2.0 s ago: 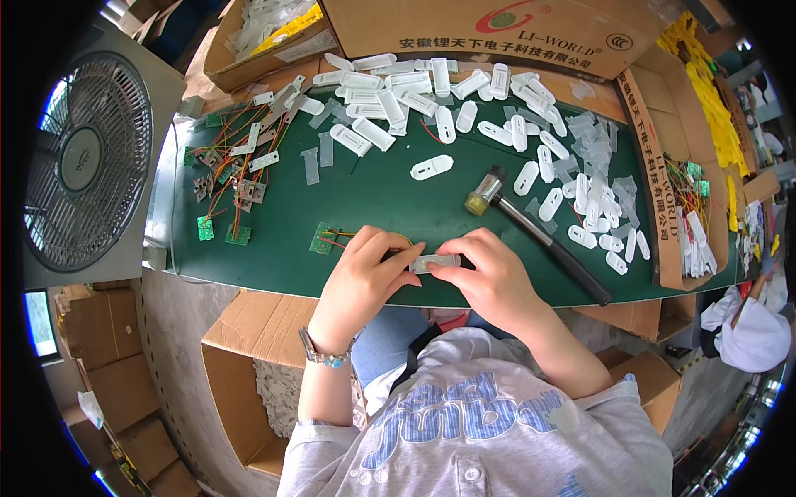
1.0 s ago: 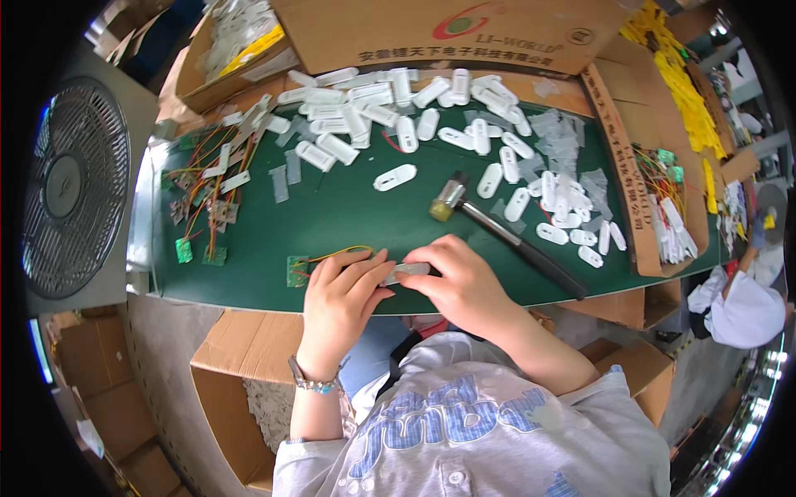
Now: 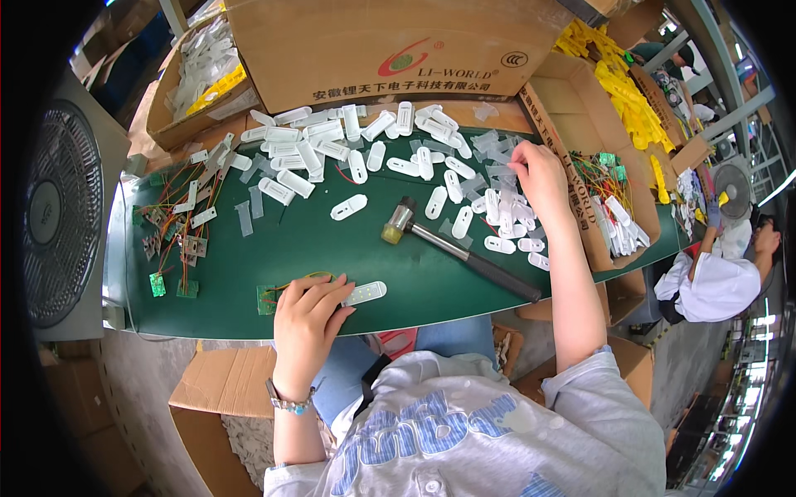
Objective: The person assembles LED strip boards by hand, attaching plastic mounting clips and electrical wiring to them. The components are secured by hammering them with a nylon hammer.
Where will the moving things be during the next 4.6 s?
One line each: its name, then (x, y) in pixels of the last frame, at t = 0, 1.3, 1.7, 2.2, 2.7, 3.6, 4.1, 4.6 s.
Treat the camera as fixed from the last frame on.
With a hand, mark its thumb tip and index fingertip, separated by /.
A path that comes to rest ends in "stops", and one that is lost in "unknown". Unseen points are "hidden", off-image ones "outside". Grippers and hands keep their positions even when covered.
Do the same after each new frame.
nylon hammer: (458, 252) (458, 252) (458, 252) (458, 252) (457, 255) (482, 286) (420, 304) (444, 231)
wired LED strip with green circuit board: (307, 278) (301, 282) stops
translucent plastic cover: (514, 165) (359, 297) (367, 296) (369, 293) (371, 292) (373, 292) (369, 292) (365, 292)
left hand: (345, 309)/(347, 287) (353, 316)/(342, 268) (357, 315)/(345, 293) (357, 312)/(347, 294) (358, 310)/(349, 293) (361, 312)/(351, 290) (362, 313)/(340, 279) (350, 307)/(344, 287)
right hand: (512, 166)/(519, 159) (374, 301)/(372, 294) (378, 302)/(370, 291) (389, 301)/(383, 285) (489, 307)/(494, 297) (503, 325)/(509, 307) (471, 328)/(469, 310) (479, 273)/(489, 254)

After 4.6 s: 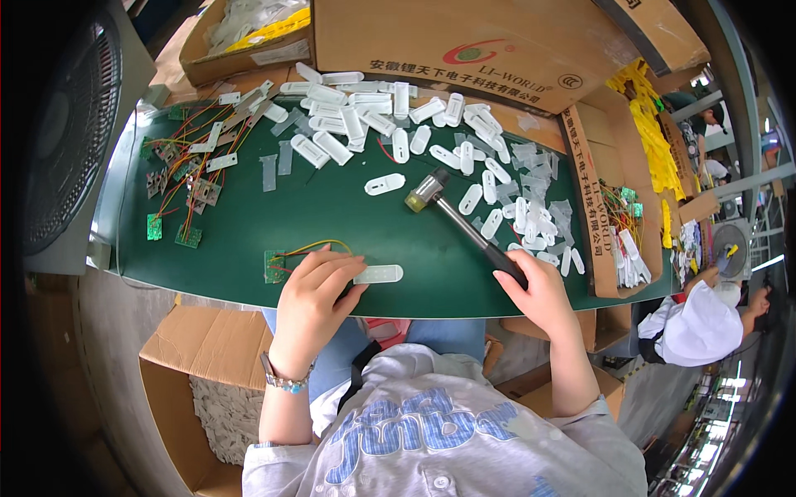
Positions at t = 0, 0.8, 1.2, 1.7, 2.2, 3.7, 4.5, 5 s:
wired LED strip with green circuit board: (313, 250) (675, 191) (621, 226) (625, 223) hidden hidden hidden hidden
white plastic housing: (379, 275) (678, 242) (631, 264) hidden hidden hidden hidden hidden
translucent plastic cover: (379, 275) (678, 242) (631, 264) hidden hidden hidden hidden hidden
white plastic housing: hidden hidden hidden hidden (402, 112) (411, 277) (413, 282) (405, 284)
wired LED strip with green circuit board: hidden hidden hidden hidden hidden (319, 199) (350, 259) (353, 262)
left hand: (360, 287)/(360, 266) (357, 287)/(368, 262) (358, 276)/(369, 252) (368, 270)/(376, 244) (365, 269)/(371, 241) (307, 228)/(331, 199) (382, 310)/(403, 285) (365, 288)/(374, 278)
right hand: (493, 276)/(505, 259) (673, 245)/(680, 228) (635, 267)/(644, 266) (410, 140)/(412, 132) (400, 129)/(396, 100) (428, 292)/(417, 267) (425, 295)/(416, 263) (418, 304)/(407, 289)

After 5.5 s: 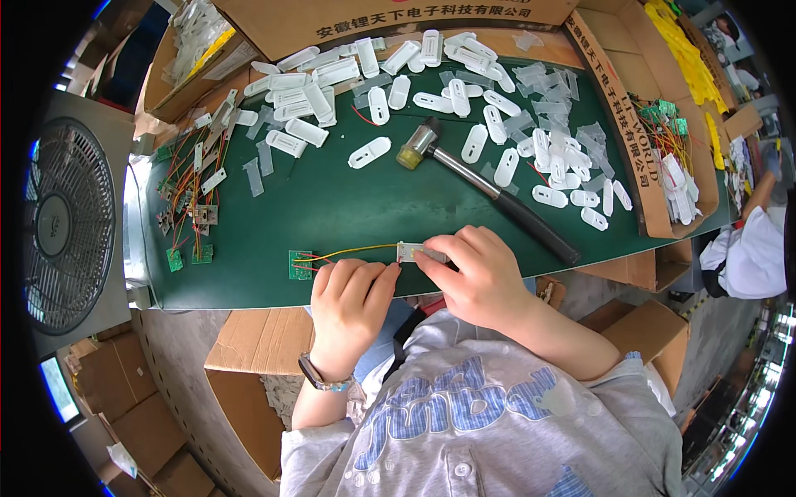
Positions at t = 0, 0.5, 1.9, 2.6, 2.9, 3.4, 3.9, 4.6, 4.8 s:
white plastic housing: (420, 253) (420, 255) (430, 249) (610, 257) (565, 318) hidden hidden hidden hidden
wired LED strip with green circuit board: (361, 250) (360, 250) (348, 236) (332, 220) (321, 216) (329, 221) (343, 218) (345, 212) (333, 219)
white plastic housing: hidden hidden hidden hidden hidden hidden (401, 55) (373, 44) (391, 179)
left hand: (386, 280)/(392, 266) (388, 287)/(395, 268) (378, 260)/(368, 260) (336, 246)/(337, 250) (322, 238)/(324, 242) (343, 247)/(343, 250) (372, 246)/(363, 251) (378, 242)/(365, 245) (364, 249)/(353, 252)
right hand: (436, 273)/(425, 259) (437, 275)/(424, 259) (446, 261)/(433, 225) (624, 277)/(591, 232) (574, 324)/(563, 311) (532, 331)/(530, 328) (456, 95)/(448, 86) (378, 48)/(387, 44) (398, 166)/(404, 160)

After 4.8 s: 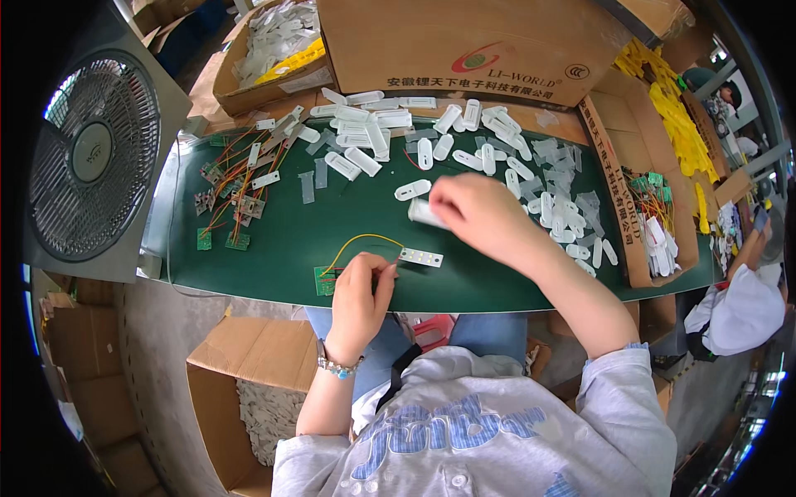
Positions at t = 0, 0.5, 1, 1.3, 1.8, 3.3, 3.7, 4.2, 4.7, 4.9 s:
wired LED strip with green circuit board: (371, 237) (377, 245) (385, 263) (384, 270) (385, 265) (388, 242) (396, 235) stops
white plastic housing: (428, 214) (443, 270) (440, 279) (439, 279) (440, 276) (438, 270) stops
left hand: (392, 269)/(382, 269) (399, 271)/(394, 271) (409, 293)/(402, 292) (412, 297)/(406, 296) (410, 293)/(407, 287) (412, 283)/(414, 254) (413, 283)/(420, 254) (414, 286)/(423, 258) stops
right hand: (435, 204)/(440, 201) (457, 286)/(451, 241) (460, 291)/(437, 280) (455, 293)/(439, 281) (451, 294)/(443, 279) (451, 290)/(438, 276) (450, 290)/(438, 277) (445, 288)/(435, 278) (498, 250)/(492, 240) (570, 186)/(569, 180)

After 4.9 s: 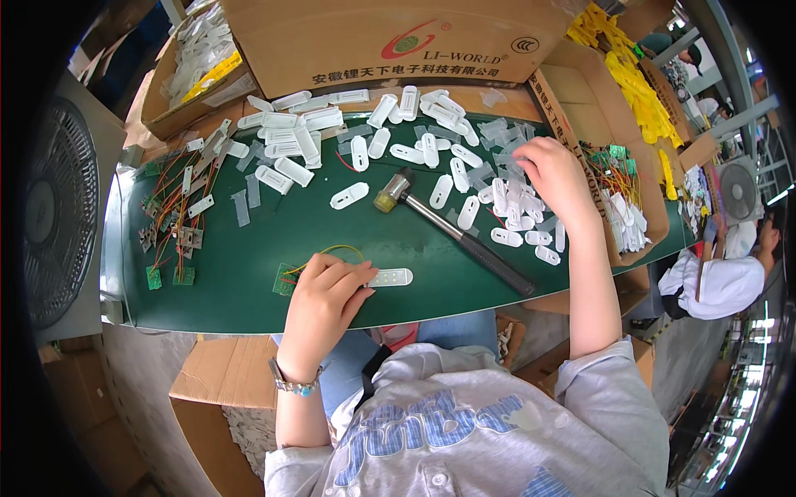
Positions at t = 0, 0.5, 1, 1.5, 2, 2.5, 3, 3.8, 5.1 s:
translucent plastic cover: hidden (518, 157) (426, 288) (424, 279) (421, 283) (420, 270) (416, 261) (381, 278) (386, 279)
right hand: (517, 168)/(516, 161) (515, 162)/(517, 153) (436, 309)/(434, 292) (440, 296)/(435, 283) (435, 289)/(427, 279) (433, 280)/(426, 275) (432, 275)/(424, 264) (397, 291)/(392, 277) (444, 272)/(448, 241)

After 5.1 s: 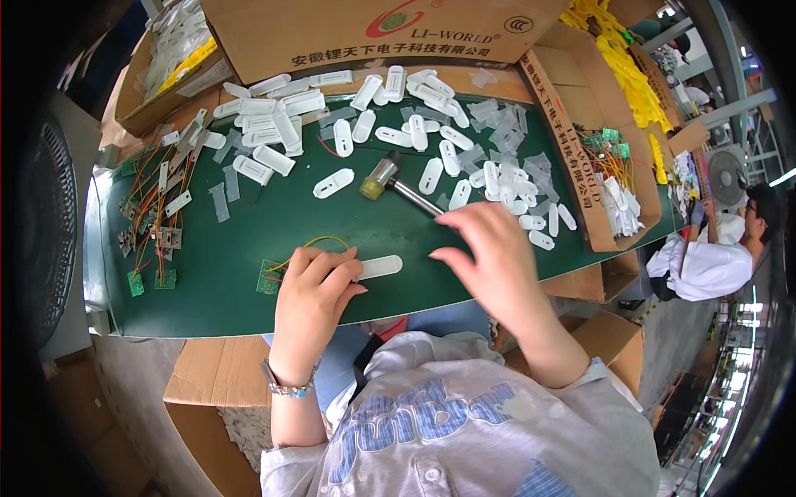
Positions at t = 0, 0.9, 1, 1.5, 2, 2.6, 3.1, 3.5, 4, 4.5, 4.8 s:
nylon hammer: (434, 211) (492, 250) (469, 269) (497, 256) (439, 226) (452, 231) stops
wired LED strip with green circuit board: (321, 241) (323, 236) (321, 235) (315, 239) (316, 239) (458, 137) (607, 168) (623, 170) hidden hidden hidden
white plastic housing: (379, 267) (381, 261) (380, 262) (380, 261) (378, 264) (506, 131) (615, 202) (628, 205) hidden hidden hidden
translucent plastic cover: (379, 267) (381, 261) (380, 262) (380, 261) (378, 264) (506, 131) (615, 202) (628, 205) hidden hidden hidden
left hand: (359, 288)/(356, 268) (361, 281)/(358, 262) (361, 281)/(358, 262) (365, 284)/(346, 235) (362, 281)/(355, 249) (322, 253)/(312, 230) (226, 130)/(222, 119) (229, 99)/(220, 97) (318, 264)/(310, 246) (170, 141)/(168, 131) (108, 116)/(108, 118)
right hand: (440, 258)/(445, 225) (518, 308)/(524, 283) (514, 311)/(519, 287) (505, 305)/(505, 284) (485, 278)/(487, 247) (519, 158)/(503, 126) (614, 206)/(619, 193) (618, 204)/(639, 186) (351, 288)/(334, 255) stops

